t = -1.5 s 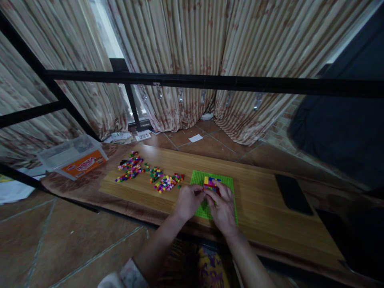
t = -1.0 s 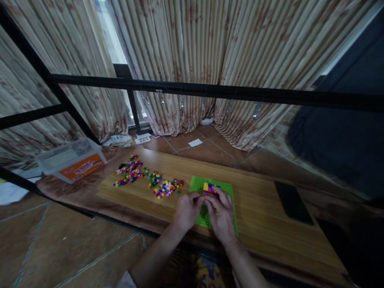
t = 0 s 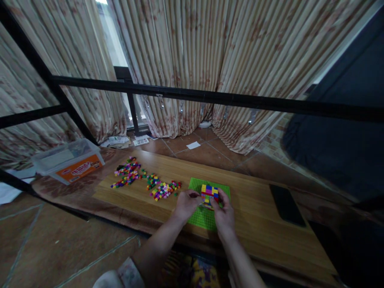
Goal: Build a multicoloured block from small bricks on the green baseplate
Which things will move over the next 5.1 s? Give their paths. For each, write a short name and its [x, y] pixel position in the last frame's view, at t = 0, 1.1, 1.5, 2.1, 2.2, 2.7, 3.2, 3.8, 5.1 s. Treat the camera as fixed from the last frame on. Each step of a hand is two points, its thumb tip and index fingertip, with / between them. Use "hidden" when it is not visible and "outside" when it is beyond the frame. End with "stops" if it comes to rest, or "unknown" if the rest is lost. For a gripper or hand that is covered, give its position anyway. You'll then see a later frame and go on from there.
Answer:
left hand: [202, 199]/[202, 199] [173, 208]/[176, 203] [152, 218]/[158, 210] [153, 225]/[161, 213] [153, 225]/[160, 213] [152, 220]/[158, 214] [151, 201]/[154, 194] [156, 193]/[156, 193] [175, 242]/[175, 248]
right hand: [214, 198]/[218, 190] [197, 190]/[199, 184] [197, 192]/[198, 188] [197, 191]/[199, 194] [197, 191]/[199, 194] [200, 192]/[200, 195] [200, 194]/[201, 194] [199, 190]/[201, 192] [173, 243]/[172, 240]

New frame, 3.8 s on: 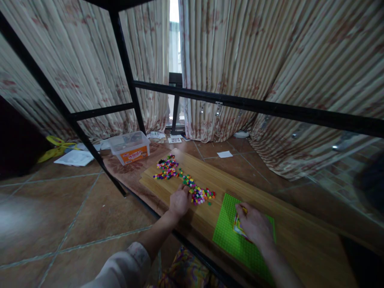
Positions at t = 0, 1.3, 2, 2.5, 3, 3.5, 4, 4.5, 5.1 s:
small lime green brick: hidden [211, 252] [274, 252] [275, 227] [247, 206] stops
left hand: [191, 194]/[190, 193] [217, 256]/[213, 261] [198, 205]/[198, 209] [192, 191]/[192, 190] [215, 200]/[219, 196] [245, 206]/[247, 210] [248, 205]/[246, 206] [250, 207]/[247, 207] [221, 215]/[223, 215]
right hand: [238, 206]/[238, 209] [213, 255]/[209, 251] [284, 258]/[280, 253] [272, 229]/[270, 224] [248, 209]/[247, 208] [248, 210]/[247, 208] [250, 207]/[247, 207] [249, 208]/[248, 207] [271, 223]/[264, 215]

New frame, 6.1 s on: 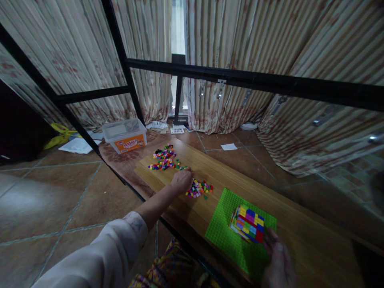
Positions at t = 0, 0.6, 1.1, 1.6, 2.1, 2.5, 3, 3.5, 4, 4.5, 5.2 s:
small lime green brick: hidden [220, 201] [232, 206] [241, 217] [246, 225] [245, 209] [244, 208] [244, 207] [243, 207] [244, 206] hidden
left hand: [191, 180]/[194, 181] [222, 205]/[226, 204] [235, 211]/[235, 210] [245, 223]/[243, 220] [251, 228]/[249, 226] [239, 213]/[243, 208] [239, 219]/[247, 208] [240, 219]/[248, 208] [241, 220]/[248, 209] [241, 199]/[244, 201] [246, 203]/[251, 210]
right hand: [279, 244]/[269, 232] [275, 242]/[268, 233] [269, 241]/[265, 232] [259, 238]/[257, 226] [249, 234]/[244, 226] [251, 215]/[248, 209] [251, 213]/[250, 208] [250, 210]/[250, 206] [249, 209]/[246, 206] [264, 209]/[257, 205] [257, 208]/[249, 206]

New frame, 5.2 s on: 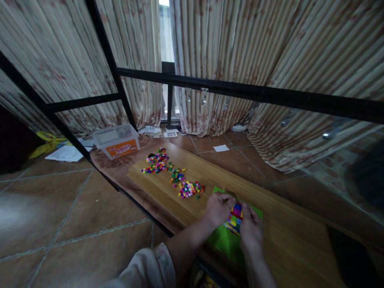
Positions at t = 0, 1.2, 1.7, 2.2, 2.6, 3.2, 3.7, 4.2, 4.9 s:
bunch of loose green, yellow and orange bricks: [177, 174] [176, 174] [177, 174] [174, 172] [172, 169] [179, 183] [184, 182] stops
left hand: [233, 199]/[238, 205] [173, 185]/[176, 175] [175, 191]/[181, 182] [169, 181]/[172, 171] [168, 180]/[169, 169] [175, 188]/[180, 176] [169, 191]/[180, 177] [170, 188]/[177, 179] [171, 188]/[178, 180]
right hand: [243, 203]/[237, 202] [181, 176]/[180, 175] [187, 180]/[185, 180] [179, 165]/[176, 164] [173, 165]/[168, 165] [180, 174]/[174, 175] [199, 188]/[197, 184] [193, 199]/[194, 196] [196, 202]/[193, 200]

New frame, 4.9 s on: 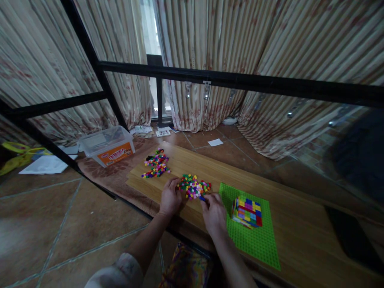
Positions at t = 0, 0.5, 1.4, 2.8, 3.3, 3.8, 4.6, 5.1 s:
small dark blue brick: [202, 198] [226, 208] [241, 201] stops
left hand: [177, 190]/[183, 181] [176, 189]/[182, 180] [232, 212]/[245, 201] [242, 228]/[243, 203] [246, 233]/[243, 204] [246, 233]/[242, 205] [245, 233]/[243, 207] [239, 221]/[245, 206]
right hand: [205, 201]/[202, 199] [232, 214]/[225, 209] [243, 206]/[242, 203] [247, 209]/[243, 207] [247, 213]/[244, 207] [247, 212]/[245, 208] [246, 208]/[245, 209] [252, 208]/[246, 207]

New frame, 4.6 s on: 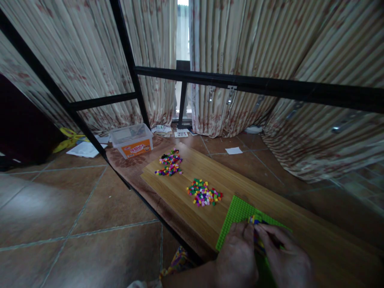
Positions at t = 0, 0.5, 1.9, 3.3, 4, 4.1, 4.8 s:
small dark blue brick: [256, 222] [256, 223] [266, 224] stops
left hand: [256, 258]/[257, 228] [250, 243]/[260, 227] [256, 219]/[256, 215] [259, 221]/[255, 217] [183, 191]/[185, 187] [178, 185]/[181, 180] [180, 184]/[184, 179]
right hand: [260, 229]/[259, 230] [268, 232]/[260, 228] [279, 240]/[272, 236] [278, 241]/[270, 236] [227, 245]/[221, 237] [219, 230]/[214, 226] [214, 204]/[212, 205]

